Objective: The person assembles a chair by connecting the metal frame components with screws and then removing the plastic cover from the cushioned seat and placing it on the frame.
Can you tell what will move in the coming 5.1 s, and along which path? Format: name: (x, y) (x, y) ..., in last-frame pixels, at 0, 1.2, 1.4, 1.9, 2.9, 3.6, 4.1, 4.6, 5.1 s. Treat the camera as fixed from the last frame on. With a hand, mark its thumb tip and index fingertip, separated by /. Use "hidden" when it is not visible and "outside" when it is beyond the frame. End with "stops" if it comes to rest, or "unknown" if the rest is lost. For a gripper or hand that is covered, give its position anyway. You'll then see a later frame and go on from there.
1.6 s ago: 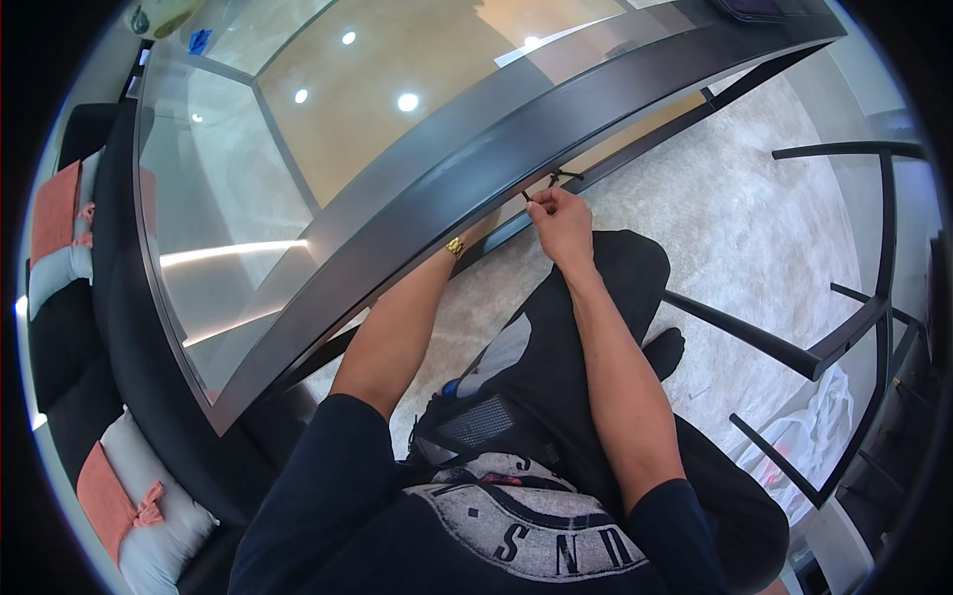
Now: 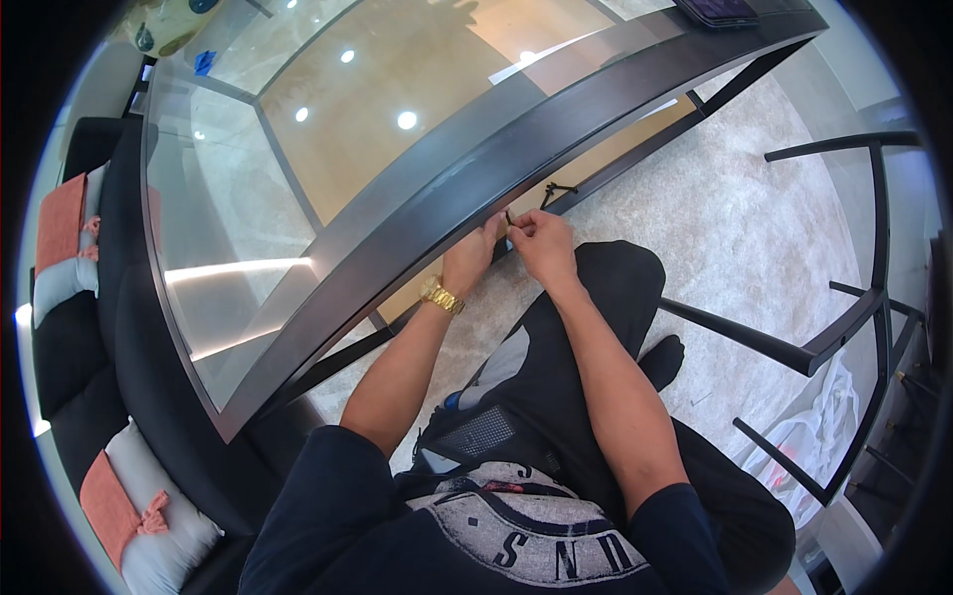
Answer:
black screw: (566, 187) (565, 175) (574, 176) (529, 201) hidden hidden hidden hidden hidden
left hand: (495, 218)/(496, 212) (471, 193)/(466, 190) (475, 193)/(470, 193) (479, 178)/(474, 182) (473, 208)/(470, 199) (452, 223)/(448, 212) (453, 230)/(451, 224) (453, 233)/(450, 230) (471, 238)/(477, 225)
right hand: (514, 227)/(518, 224) (576, 184)/(576, 181) (582, 182)/(583, 179) (532, 201)/(532, 197) (499, 212)/(498, 204) (516, 178)/(510, 173) (461, 188)/(458, 180) (487, 212)/(489, 206) (479, 238)/(478, 199)

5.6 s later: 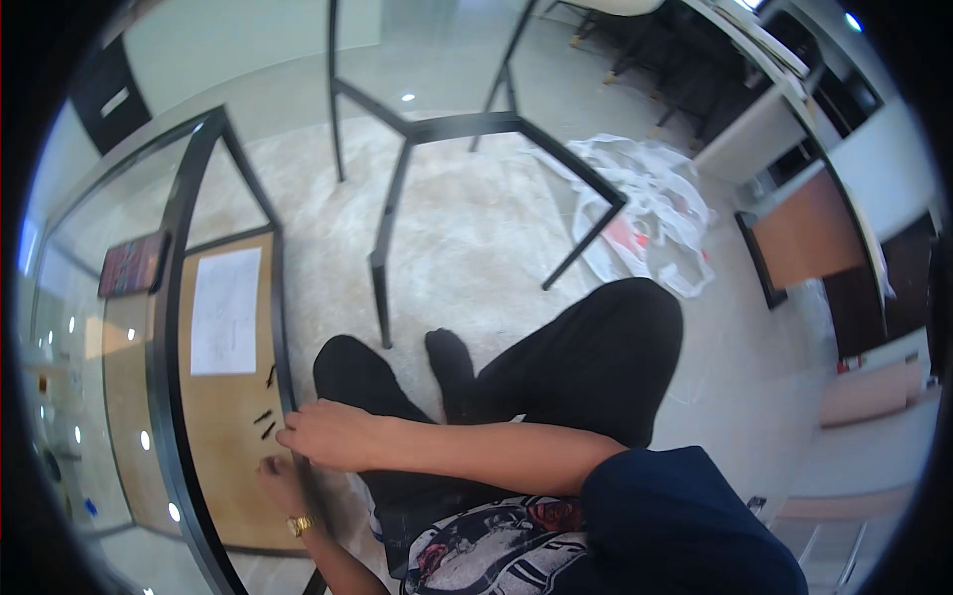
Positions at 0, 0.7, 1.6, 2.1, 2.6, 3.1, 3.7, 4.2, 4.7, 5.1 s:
left hand: (277, 457)/(274, 459) (372, 469)/(362, 452) (397, 481)/(389, 465) (445, 433)/(431, 406) (640, 560)/(611, 551) (796, 233)/(779, 223) (846, 174)/(840, 170) (845, 197)/(834, 194) (842, 198)/(840, 204) (842, 193)/(838, 189)
right hand: (312, 458)/(295, 441) (561, 480)/(577, 451) (572, 482)/(560, 465) (716, 519)/(704, 511) (800, 476)/(791, 473) (857, 365)/(852, 367) (891, 306)/(887, 310) (869, 281)/(867, 291) (875, 272)/(873, 278) (882, 260)/(878, 265)

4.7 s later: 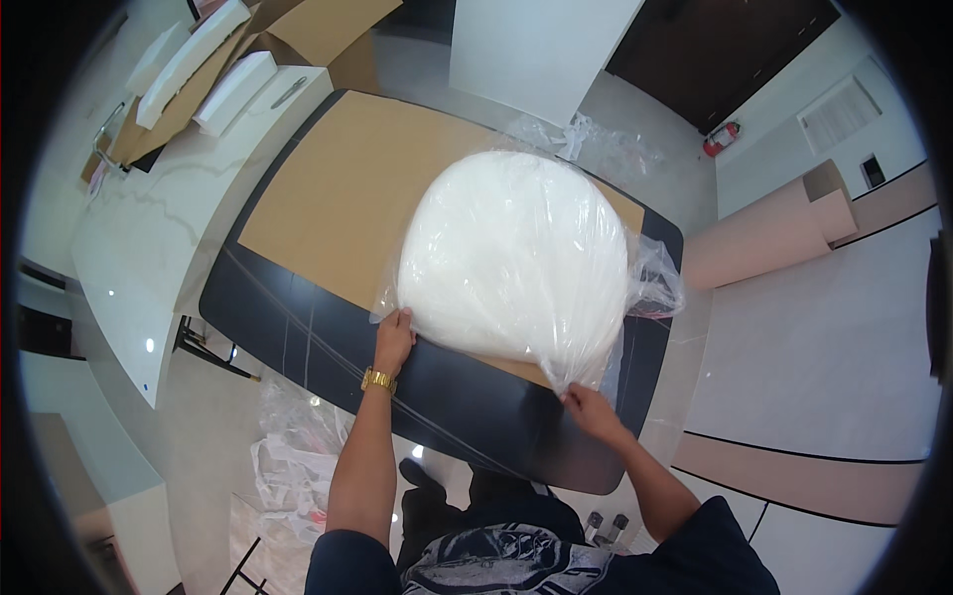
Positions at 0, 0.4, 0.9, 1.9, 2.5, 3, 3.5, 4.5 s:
white cushioned seat: (514, 256) (508, 291) (515, 291) (506, 301) (510, 293) (505, 301) (512, 308) (666, 207)
clear plastic seat cover: (529, 265) (525, 305) (535, 312) (519, 316) (507, 345) (500, 332) (508, 358) (473, 341)
left hand: (407, 309)/(411, 327) (380, 364)/(369, 366) (432, 295)/(389, 281) (384, 290)/(385, 298) (378, 297)/(380, 304) (431, 243)/(417, 223) (392, 254)/(398, 239) (374, 331)/(375, 315)
right hand: (564, 399)/(568, 400) (587, 347)/(587, 340) (608, 381)/(595, 390) (520, 196)/(527, 191) (400, 323)/(401, 296) (485, 218)/(482, 201) (524, 214)/(527, 204) (849, 207)/(855, 128)

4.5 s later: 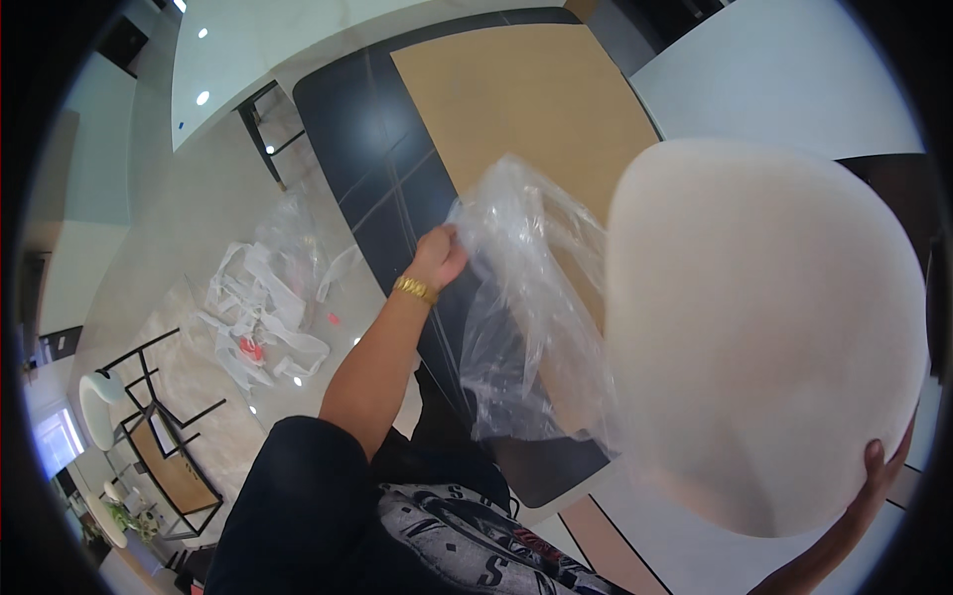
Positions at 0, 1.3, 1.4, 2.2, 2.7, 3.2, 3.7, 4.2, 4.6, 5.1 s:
white cushioned seat: (762, 335) (193, 545) (182, 545) (146, 523) (146, 482) (152, 443) (154, 419) (155, 413) (161, 393) (157, 387)
left hand: (456, 228)/(467, 215) (181, 452)/(184, 422) (176, 471)/(174, 442) (201, 545)/(190, 522) (186, 523)/(186, 500) (168, 481)/(173, 465) (162, 453)/(170, 439) (175, 477)/(170, 476) (246, 474)/(247, 497) (247, 476)/(246, 499)

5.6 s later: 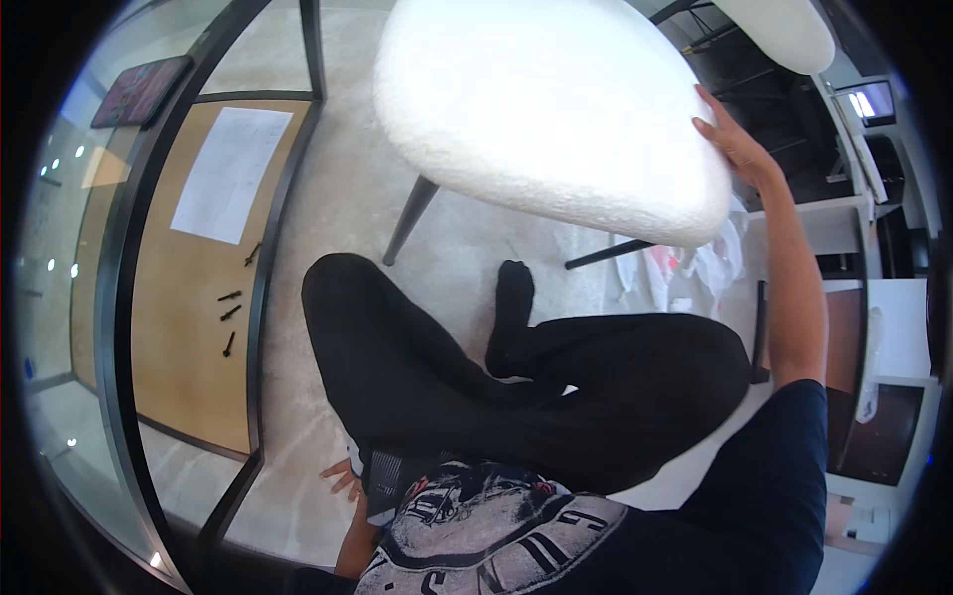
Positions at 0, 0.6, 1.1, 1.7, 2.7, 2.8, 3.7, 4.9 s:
white cushioned seat: (551, 112) (548, 100) (546, 88) (540, 103) (629, 96) (649, 97) (654, 104) (600, 117)
black metal chair frame with white backrest: (673, 15) (673, 15) (673, 15) outside (570, 8) (581, 6) (585, 12) (540, 102)
left hand: (362, 452)/(329, 484) (341, 436)/(348, 430) (395, 191)/(347, 151) (425, 155)/(409, 117) (445, 50)/(433, 54) (449, 29)/(429, 35) (470, 16)/(403, 27) (403, 39)/(406, 18)
right hand: (688, 117)/(695, 89) (693, 114)/(701, 91) (698, 119)/(698, 97) (718, 132)/(710, 110) (766, 210)/(740, 179) (781, 205)/(741, 190) (773, 220)/(761, 192) (697, 250)/(719, 209)

